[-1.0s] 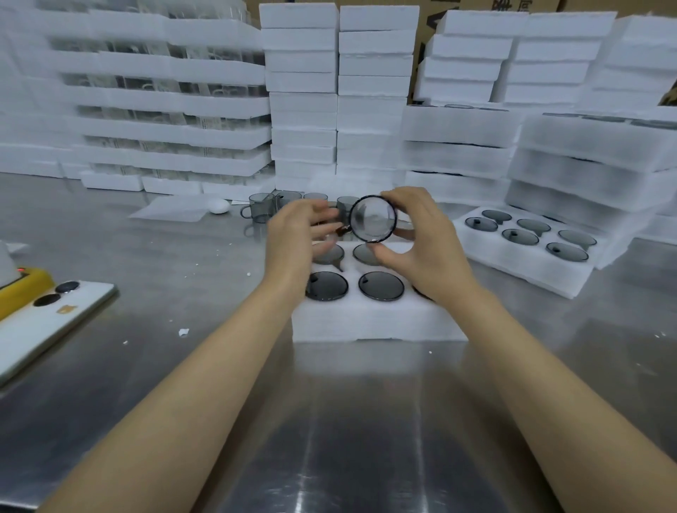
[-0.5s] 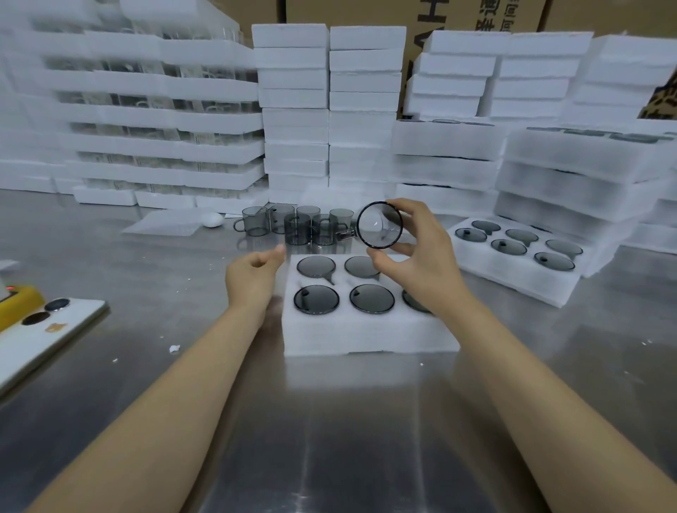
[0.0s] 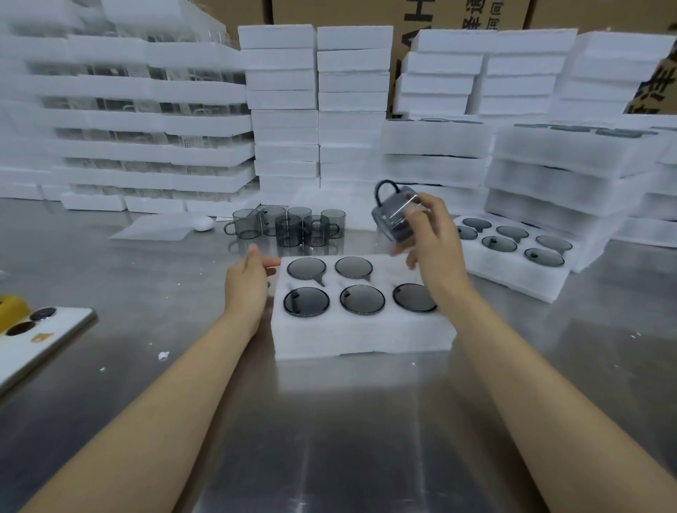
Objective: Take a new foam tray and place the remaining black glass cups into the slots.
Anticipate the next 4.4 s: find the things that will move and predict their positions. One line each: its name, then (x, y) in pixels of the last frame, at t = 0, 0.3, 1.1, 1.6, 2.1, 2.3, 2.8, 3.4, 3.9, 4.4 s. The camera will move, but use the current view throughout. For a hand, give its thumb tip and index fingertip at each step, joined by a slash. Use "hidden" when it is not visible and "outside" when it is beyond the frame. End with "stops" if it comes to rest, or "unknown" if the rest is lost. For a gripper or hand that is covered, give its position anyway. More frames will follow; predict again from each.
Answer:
smoky black glass cup: (399, 215) (437, 210) (398, 254) (397, 260) (396, 267) (395, 267) (404, 265) (402, 262) (405, 264) (456, 204)
white foam tray with cups: (362, 309) (362, 309) (362, 309) (362, 309) (362, 309) (362, 309) (363, 298) (358, 299) (361, 296) (395, 238)
left hand: (252, 244)/(283, 261) (252, 247)/(283, 263) (252, 247)/(284, 264) (259, 252)/(284, 263) (268, 250)/(284, 264) (278, 247)/(289, 262) (308, 272)/(295, 249) (402, 311)/(385, 257) (281, 270)/(281, 309) (326, 278)/(333, 253)
right hand: (408, 208)/(405, 196) (453, 200)/(436, 204) (384, 266)/(378, 230) (385, 271)/(377, 237) (388, 269)/(375, 252) (394, 263)/(381, 248) (417, 267)/(407, 248) (390, 280)/(383, 262) (402, 295)/(410, 271) (443, 286)/(476, 248)

